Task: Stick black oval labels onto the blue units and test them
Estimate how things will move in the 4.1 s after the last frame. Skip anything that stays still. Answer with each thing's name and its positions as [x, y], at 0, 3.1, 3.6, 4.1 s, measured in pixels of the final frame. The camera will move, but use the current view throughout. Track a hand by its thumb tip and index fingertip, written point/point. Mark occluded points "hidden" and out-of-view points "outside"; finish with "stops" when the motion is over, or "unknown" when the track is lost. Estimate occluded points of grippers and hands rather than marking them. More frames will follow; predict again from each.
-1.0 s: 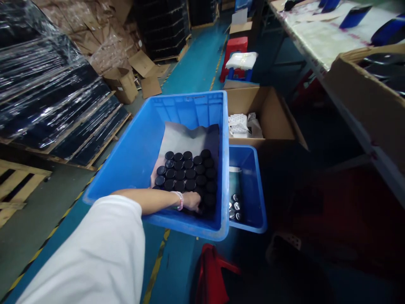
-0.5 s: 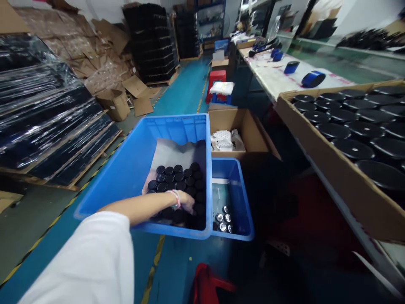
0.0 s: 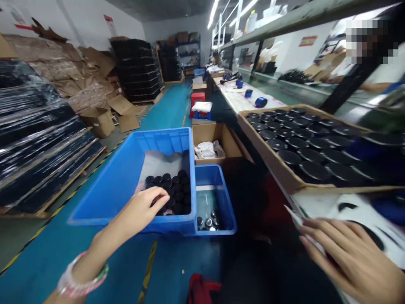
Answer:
left hand: [167, 196]/[167, 202] [170, 171]/[168, 168] unknown

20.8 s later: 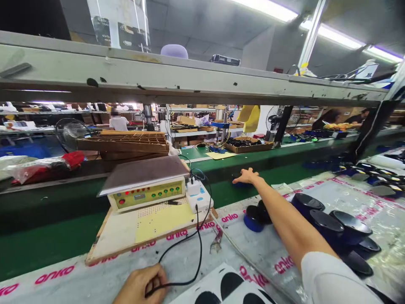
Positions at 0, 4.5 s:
right hand: [237, 177]/[241, 172] outside

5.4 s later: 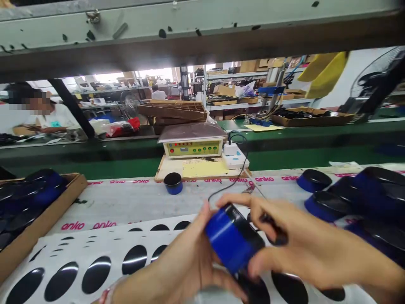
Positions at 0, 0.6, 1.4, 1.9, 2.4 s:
blue unit with black top: [233, 238] [208, 257] [210, 264] [225, 278] [232, 260]
black test cable: [225, 187] [235, 216] [232, 220] [236, 217] [240, 215]
left hand: [204, 201]/[235, 214] [206, 257]/[215, 228] [224, 291]/[196, 226] [207, 289]/outside [227, 266]/[240, 232]
right hand: [246, 249]/[236, 204] [238, 266]/[246, 291] [245, 277]/[228, 265] unknown

